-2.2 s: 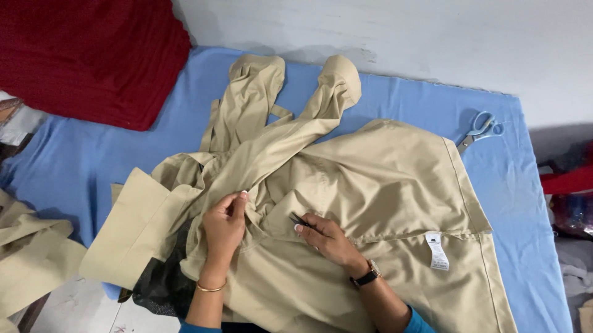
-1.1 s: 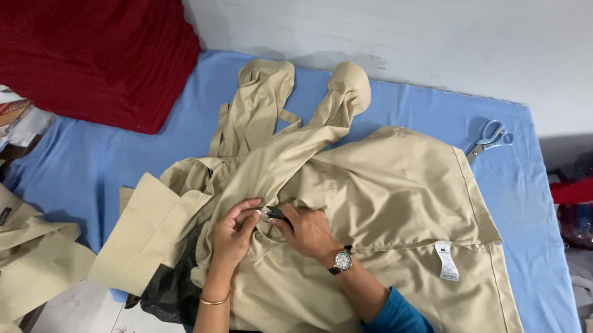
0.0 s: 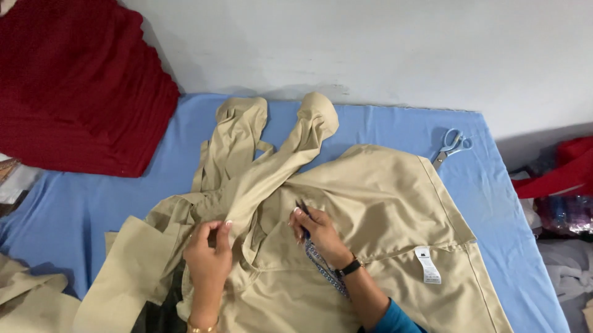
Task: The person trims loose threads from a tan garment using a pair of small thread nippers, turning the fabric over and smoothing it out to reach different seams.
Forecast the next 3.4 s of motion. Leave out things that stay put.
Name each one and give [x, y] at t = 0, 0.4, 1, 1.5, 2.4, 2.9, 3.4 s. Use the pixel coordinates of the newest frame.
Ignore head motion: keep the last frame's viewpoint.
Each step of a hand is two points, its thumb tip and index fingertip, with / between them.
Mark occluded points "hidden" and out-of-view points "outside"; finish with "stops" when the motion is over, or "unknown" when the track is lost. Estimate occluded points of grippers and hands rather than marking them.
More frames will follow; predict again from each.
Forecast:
black thread nippers with lanyard: [304, 213] [311, 212] [321, 211] [338, 200] [406, 219] hidden hidden
left hand: [227, 226]/[223, 231] [279, 295]/[274, 299] [264, 272]/[269, 273] [251, 272]/[253, 272] [247, 273]/[251, 273] [298, 238]/[287, 230] [320, 326]/[328, 319]
right hand: [297, 208]/[294, 224] [278, 221]/[285, 196] [301, 220]/[313, 224] [324, 200]/[325, 212] [381, 223]/[390, 231] unknown

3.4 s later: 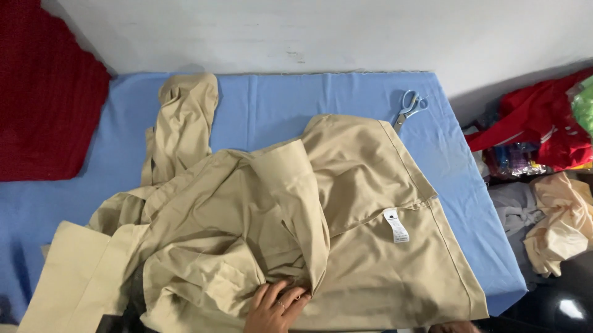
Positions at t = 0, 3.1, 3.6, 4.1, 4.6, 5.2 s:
tan garment: [259, 229] [269, 213] [271, 222] stops
black thread nippers with lanyard: hidden [488, 235] [404, 268] [401, 272] [393, 260] [373, 260]
left hand: [300, 304]/[307, 296] [203, 276]/[219, 269] [208, 296]/[228, 269] [370, 271]/[363, 243] [349, 244]/[347, 247] [345, 240]/[343, 244]

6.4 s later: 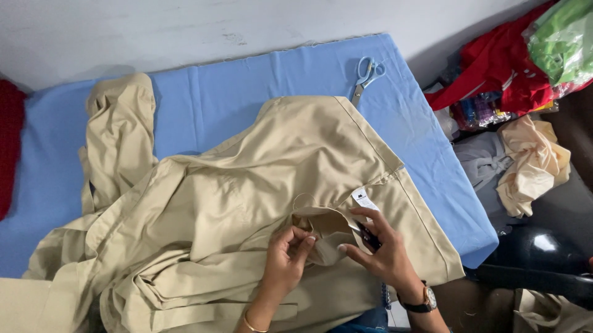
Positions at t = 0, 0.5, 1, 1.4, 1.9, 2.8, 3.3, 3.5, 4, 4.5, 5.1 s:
black thread nippers with lanyard: [368, 238] [340, 292] [333, 292] [353, 254] [328, 252] [323, 253] [327, 254] [331, 259] [326, 265] [333, 269] [324, 267]
left hand: [314, 238]/[312, 243] [315, 247]/[306, 233] [316, 257]/[315, 257] [314, 256]/[314, 259] [304, 252]/[309, 254] [302, 252]/[306, 253] [303, 252]/[306, 255] [303, 251]/[307, 250] [304, 257]/[309, 256] [307, 262]/[311, 259] [307, 264]/[309, 260]
right hand: [341, 248]/[350, 224] [331, 269]/[329, 269] [322, 275]/[322, 269] [337, 263]/[337, 250] [319, 260]/[330, 255] [317, 258]/[328, 260] [320, 261]/[332, 261] [324, 265]/[328, 259] [317, 268]/[325, 265] [325, 275]/[334, 265] [320, 275]/[331, 265]

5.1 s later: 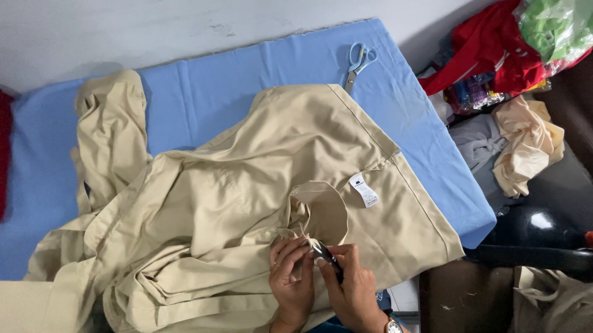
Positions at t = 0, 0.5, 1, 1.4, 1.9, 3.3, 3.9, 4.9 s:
black thread nippers with lanyard: [326, 255] [325, 258] [320, 257] [322, 258] [329, 250] [357, 227] [328, 242] [322, 246]
left hand: [309, 252]/[311, 249] [308, 252]/[310, 249] [306, 251]/[308, 249] [306, 252]/[308, 249] [310, 255]/[310, 254] [310, 242]/[311, 240] [302, 236]/[305, 237] [297, 243]/[304, 245]
right hand: [322, 263]/[333, 252] [320, 263]/[329, 257] [318, 262]/[326, 258] [318, 262]/[325, 258] [309, 254]/[316, 253] [333, 229]/[350, 236] [319, 251]/[328, 237] [319, 248]/[330, 247]

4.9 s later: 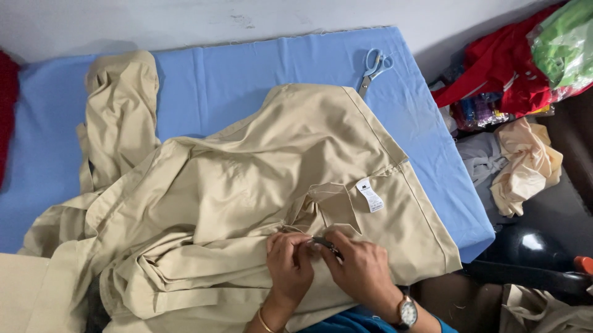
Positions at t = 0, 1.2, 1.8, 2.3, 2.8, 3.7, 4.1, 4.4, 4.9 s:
black thread nippers with lanyard: [325, 244] [349, 255] [331, 258] [308, 251] stops
left hand: [302, 240]/[308, 242] outside/[242, 324] [286, 270]/[286, 251] [283, 267]/[287, 254] [280, 267]/[286, 258] [280, 263]/[287, 254] [281, 260]/[289, 250] stops
right hand: [322, 246]/[333, 246] [326, 261]/[336, 264] [316, 259]/[308, 256] [298, 266]/[303, 246] [297, 264]/[296, 248] [297, 260]/[301, 252] [298, 260]/[300, 254] [296, 262]/[296, 253] [296, 260]/[306, 261]

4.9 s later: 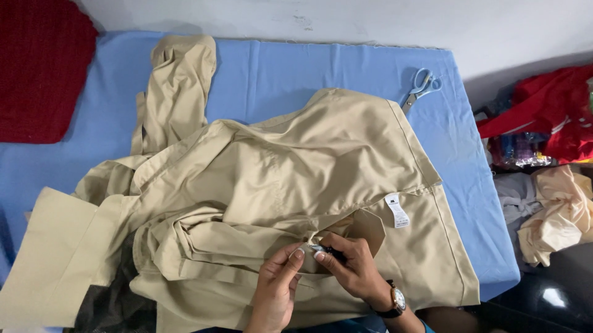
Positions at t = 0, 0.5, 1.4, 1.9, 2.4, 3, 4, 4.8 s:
black thread nippers with lanyard: [328, 251] [336, 250] [388, 257] [361, 250] [346, 245] [335, 253] [365, 318] [381, 219]
left hand: [300, 253]/[311, 243] [307, 256]/[311, 249] [365, 307]/[368, 292] [308, 232]/[314, 225] [305, 227]/[305, 219] [308, 235]/[306, 238] [292, 228]/[301, 231] [292, 264]/[294, 265]
right hand: [317, 253]/[325, 258] [322, 255]/[328, 254] [360, 250]/[364, 238] [344, 253]/[353, 236] [336, 250]/[344, 232] [326, 255]/[317, 238] [347, 331]/[368, 324] [359, 219]/[362, 204]

